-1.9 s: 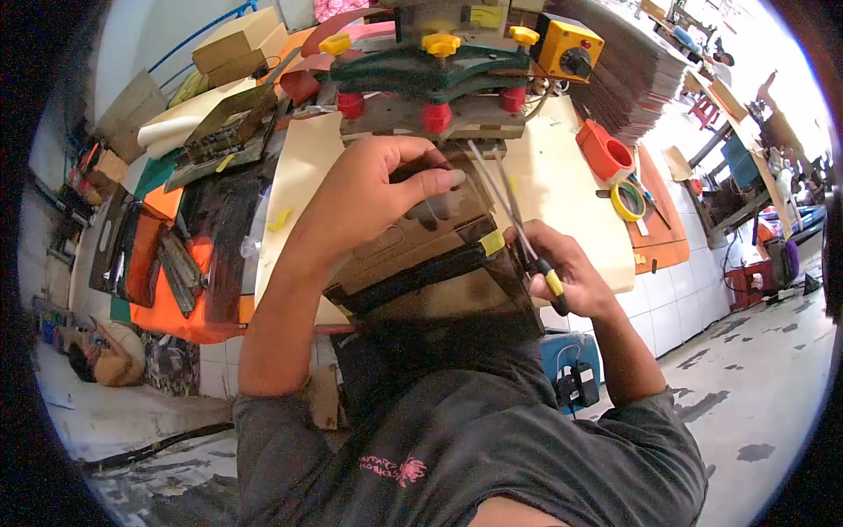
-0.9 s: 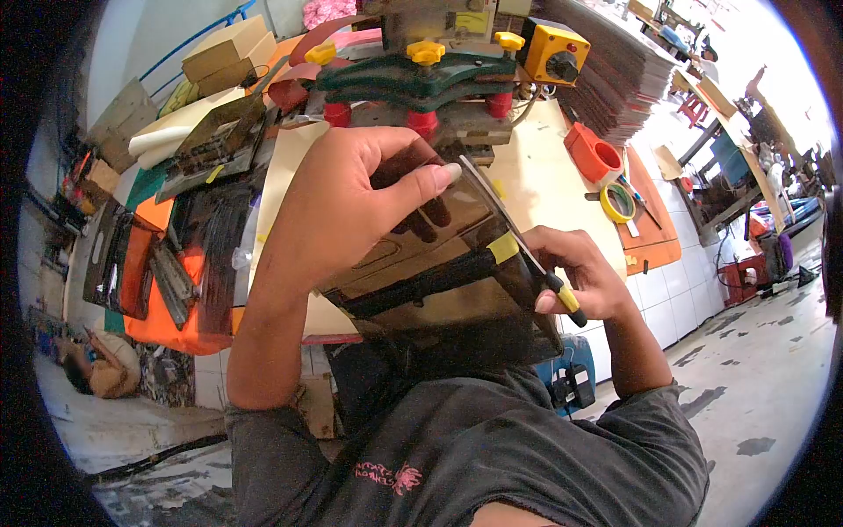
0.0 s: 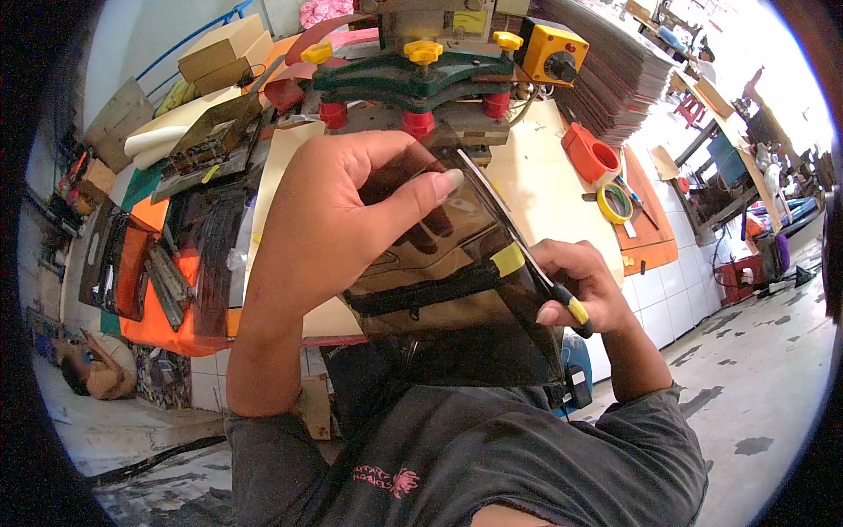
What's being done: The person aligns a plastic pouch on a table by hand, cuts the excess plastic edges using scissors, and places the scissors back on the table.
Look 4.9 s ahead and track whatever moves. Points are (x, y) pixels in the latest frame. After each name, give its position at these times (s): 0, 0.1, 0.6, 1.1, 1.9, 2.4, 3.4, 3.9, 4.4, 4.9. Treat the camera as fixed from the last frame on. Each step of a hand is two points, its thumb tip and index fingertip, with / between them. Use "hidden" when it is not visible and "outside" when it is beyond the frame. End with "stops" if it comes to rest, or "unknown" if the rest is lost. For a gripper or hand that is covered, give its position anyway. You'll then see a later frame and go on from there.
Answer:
left hand: (457, 184)/(439, 193) (457, 186)/(439, 194) (454, 186)/(441, 193) (460, 188)/(446, 196) (461, 189)/(447, 196) (459, 188)/(445, 195) (457, 191)/(444, 198) (461, 200)/(446, 202) (461, 200)/(446, 204) (462, 207)/(449, 208)
right hand: (539, 321)/(518, 274) (538, 321)/(518, 275) (538, 322)/(516, 276) (555, 329)/(519, 274) (538, 319)/(519, 277) (531, 319)/(519, 278) unknown

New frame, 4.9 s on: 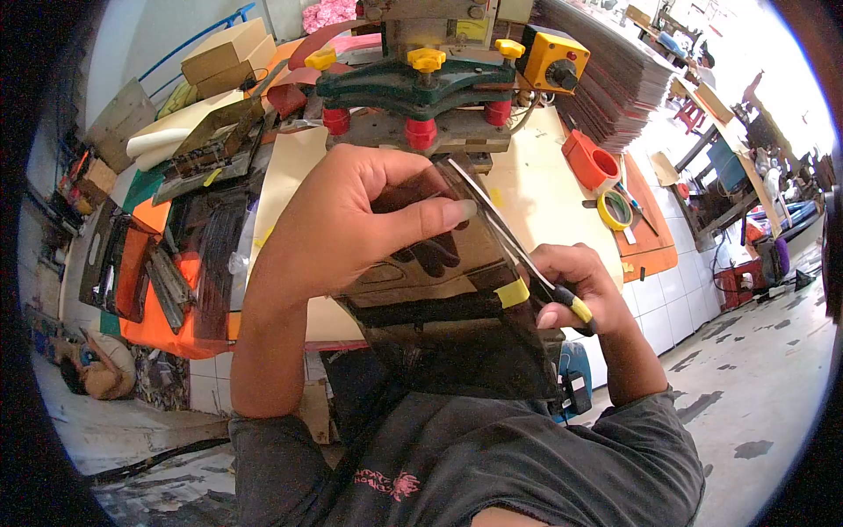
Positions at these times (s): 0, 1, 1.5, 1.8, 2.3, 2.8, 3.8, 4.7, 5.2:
smoky translucent zipper pouch: (445, 295) (446, 297) (444, 300) (440, 300) (426, 289) (430, 283) (432, 282) (440, 294) (438, 298)
scissors with black and yellow handles: (529, 262) (528, 263) (529, 263) (534, 261) (548, 262) (553, 213) (542, 206) (538, 168) (519, 157)
left hand: (465, 215)/(451, 216) (461, 219)/(452, 221) (463, 223)/(455, 219) (459, 226)/(461, 219) (434, 215)/(424, 221) (435, 210)/(427, 217) (430, 202)/(427, 208) (451, 228)/(449, 223) (450, 236)/(454, 230)
right hand: (535, 326)/(526, 290) (536, 326)/(514, 287) (537, 326)/(526, 289) (557, 325)/(532, 286) (563, 336)/(530, 268) (526, 268)/(525, 222) (500, 259)/(507, 208) (498, 221)/(506, 170) (485, 224)/(489, 174)

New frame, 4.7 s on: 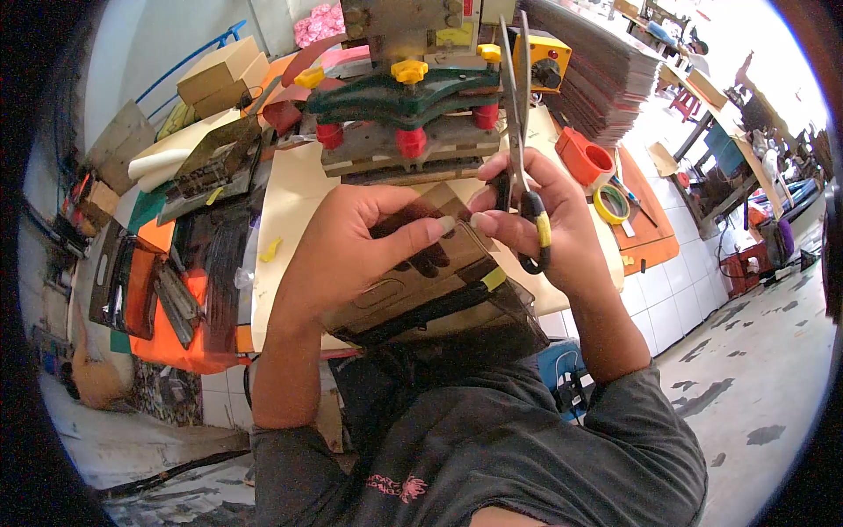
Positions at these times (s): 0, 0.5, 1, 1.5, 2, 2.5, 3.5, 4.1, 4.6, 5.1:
smoky translucent zipper pouch: (432, 296) (430, 299) (448, 267) (396, 272) (362, 255) (372, 265) (356, 246) stops
scissors with black and yellow handles: (519, 169) (499, 159) (571, 132) (577, 154) (513, 205) (510, 190) (468, 301) (465, 276) (465, 262) (462, 271)
left hand: (439, 233)/(438, 228) (438, 240)/(443, 234) (316, 276)/(302, 222) (296, 271)/(302, 266) (285, 190)/(280, 178) (440, 232)/(427, 191) (399, 174)/(387, 182) (405, 170)/(398, 187) stops
right hand: (483, 223)/(489, 173) (469, 226)/(472, 178) (523, 168)/(537, 128) (527, 185)/(542, 149) (472, 238)/(486, 209) (470, 240)/(482, 193) (459, 350)/(465, 317) (446, 316)/(455, 287) (448, 301)/(453, 272) (446, 317)/(459, 276)

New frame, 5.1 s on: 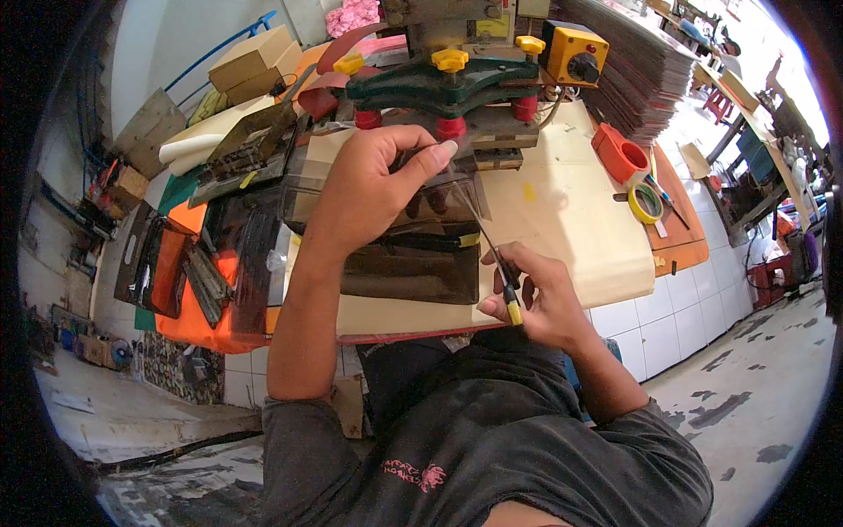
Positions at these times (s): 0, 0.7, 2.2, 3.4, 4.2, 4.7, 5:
scissors with black and yellow handles: (499, 261) (500, 250) (505, 238) (518, 231) (526, 223) (530, 220) (540, 222)
left hand: (450, 153)/(440, 169) (450, 152)/(441, 172) (463, 193)/(458, 192) (425, 181)/(410, 171) (379, 141)/(333, 89) (288, 222)/(287, 200) (302, 202)/(308, 194)
right hand: (481, 306)/(495, 266) (480, 293)/(499, 254) (511, 286)/(493, 267) (520, 282)/(513, 254) (527, 273)/(523, 247) (534, 265)/(525, 242) (552, 271)/(533, 245)

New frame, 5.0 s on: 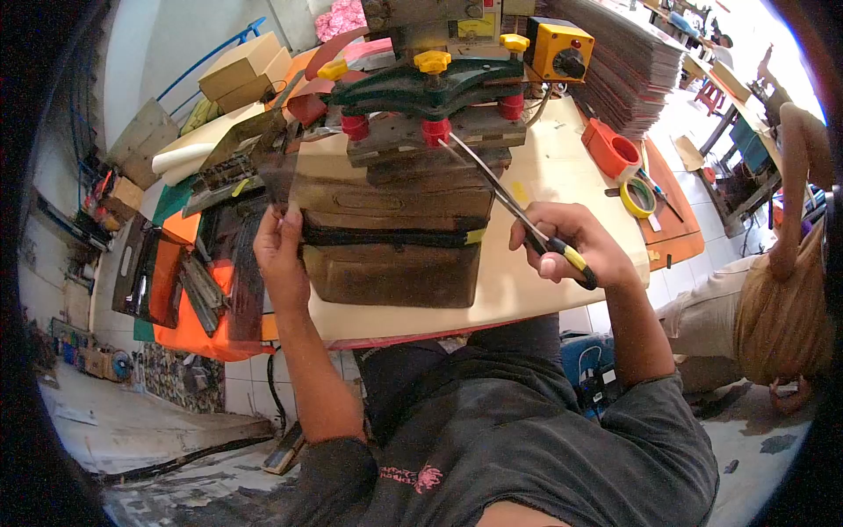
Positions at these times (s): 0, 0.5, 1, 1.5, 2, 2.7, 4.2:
smoky translucent zipper pouch: (391, 229) (375, 225) (373, 232) (348, 261) (372, 276) (370, 284) (343, 275)
scissors with black and yellow handles: (527, 221) (541, 242) (540, 249) (483, 308) (476, 324) (481, 324) (469, 341)
left hand: (291, 210)/(296, 201) (280, 160)/(284, 172) (282, 158)/(275, 178) (305, 187)/(295, 196) (342, 198)/(331, 180) (426, 325)/(467, 329) (388, 260)/(402, 295)
right hand: (540, 271)/(522, 245) (559, 298)/(532, 262) (558, 306)/(534, 268) (487, 346)/(480, 334) (471, 342)/(471, 348) (480, 354)/(483, 352) (478, 398)/(471, 367)

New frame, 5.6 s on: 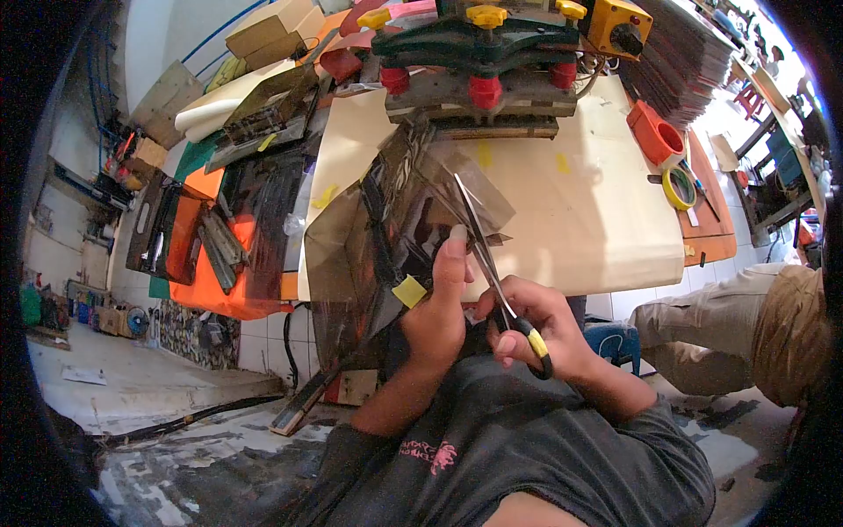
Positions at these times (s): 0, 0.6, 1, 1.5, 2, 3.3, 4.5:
left hand: (440, 245)/(462, 248) (432, 256)/(457, 244) (439, 259)/(460, 259) (441, 263)/(460, 265) (442, 264)/(466, 268) (440, 271)/(463, 269) (446, 268)/(463, 279)
right hand: (493, 345)/(483, 317) (523, 355)/(484, 324) (525, 362)/(495, 327) (531, 367)/(493, 335) (521, 370)/(496, 334) (534, 373)/(488, 338) (523, 375)/(498, 335)

